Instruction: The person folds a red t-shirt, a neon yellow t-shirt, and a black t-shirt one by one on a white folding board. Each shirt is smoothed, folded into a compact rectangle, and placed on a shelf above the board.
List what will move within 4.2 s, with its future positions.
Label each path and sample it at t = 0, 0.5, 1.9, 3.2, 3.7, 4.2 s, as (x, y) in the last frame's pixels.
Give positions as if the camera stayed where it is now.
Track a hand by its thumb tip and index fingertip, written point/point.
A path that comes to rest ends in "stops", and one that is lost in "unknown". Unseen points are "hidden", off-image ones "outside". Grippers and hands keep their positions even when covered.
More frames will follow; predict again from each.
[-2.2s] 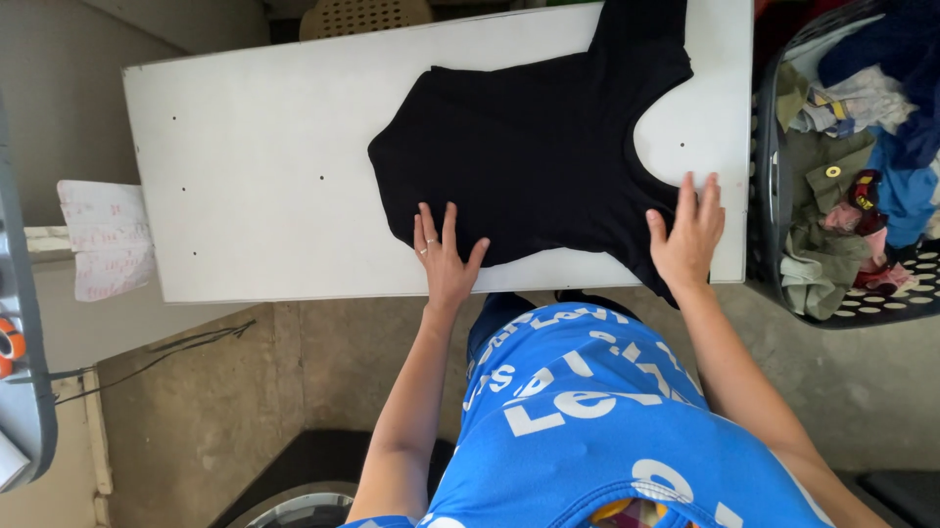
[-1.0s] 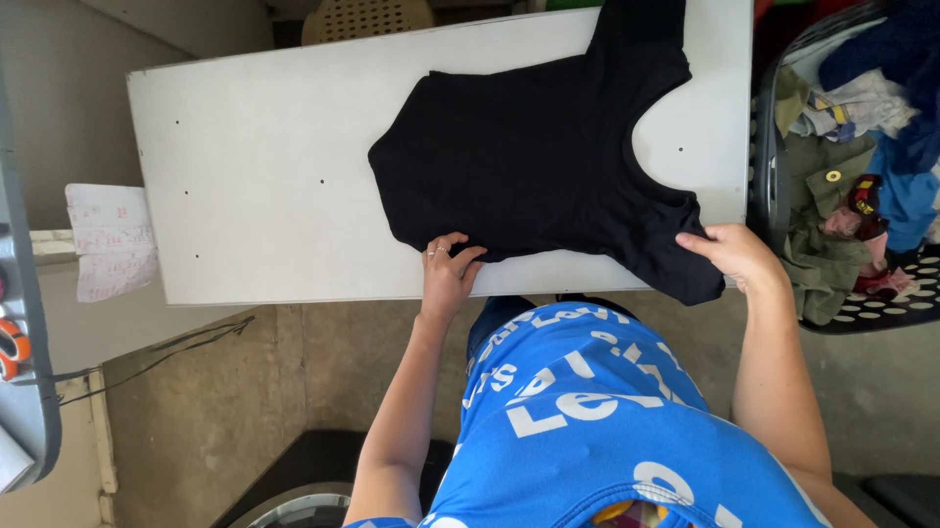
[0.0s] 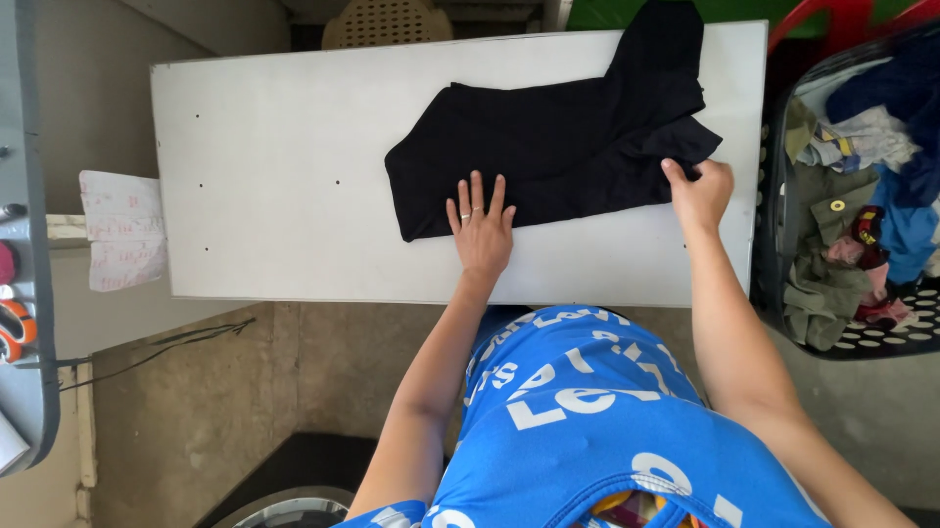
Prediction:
black short-sleeved shirt: (543, 151) (546, 141) (564, 152) (552, 169) (543, 166) (543, 166)
left hand: (508, 207)/(500, 180) (565, 170)/(567, 148) (641, 126)/(615, 102) (632, 215)/(651, 184) (487, 186)/(474, 156) (458, 163)/(458, 135)
right hand: (673, 163)/(700, 165) (709, 146)/(725, 146) (681, 139)/(698, 136) (683, 181)/(676, 169) (638, 181)/(650, 143) (672, 139)/(690, 115)

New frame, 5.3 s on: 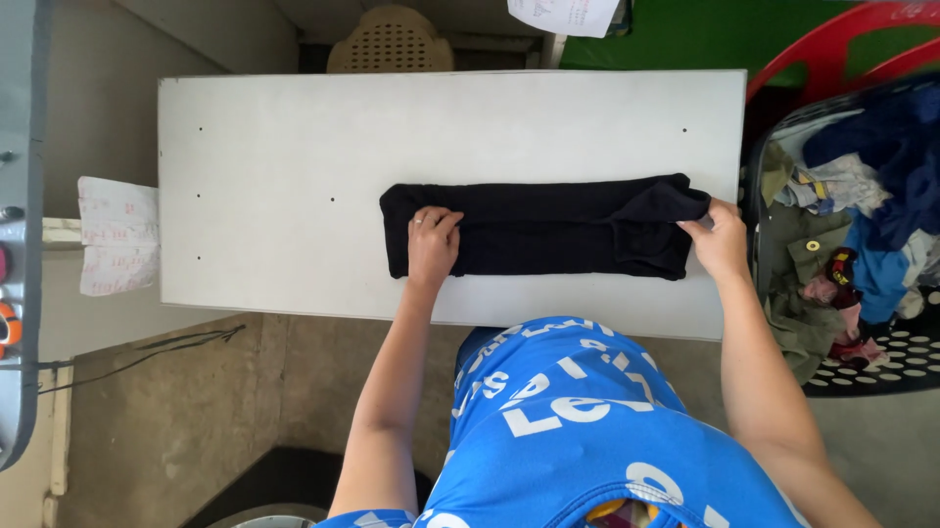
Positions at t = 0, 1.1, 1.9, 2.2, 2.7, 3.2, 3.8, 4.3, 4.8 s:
black short-sleeved shirt: (538, 227) (535, 244) (531, 239) (526, 241) (524, 242) (517, 248) (535, 240) (537, 237) (603, 220)
left hand: (452, 225)/(459, 214) (399, 247)/(380, 234) (648, 215)/(632, 173) (627, 237)/(646, 214) (629, 233)/(618, 211) (611, 204)/(600, 186) (425, 221)/(397, 200) (422, 238)/(411, 228) (647, 239)/(632, 188)
right hand: (682, 217)/(697, 199) (680, 217)/(689, 200) (670, 211)/(684, 195) (669, 225)/(680, 185) (663, 221)/(674, 204) (641, 204)/(665, 180) (594, 231)/(617, 188) (512, 259)/(514, 214) (743, 192)/(662, 192)

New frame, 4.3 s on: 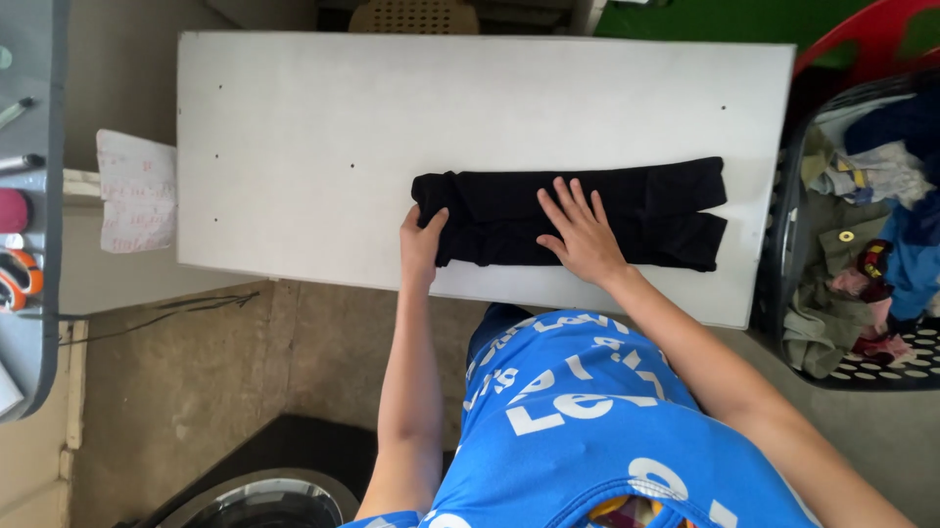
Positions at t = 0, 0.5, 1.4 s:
black short-sleeved shirt: (566, 217) (637, 201) (688, 167)
left hand: (445, 213)/(433, 202) (691, 225)/(678, 168) (687, 229)/(702, 204)
right hand: (540, 239)/(544, 192) (797, 177)/(704, 174) (771, 169)/(685, 160)

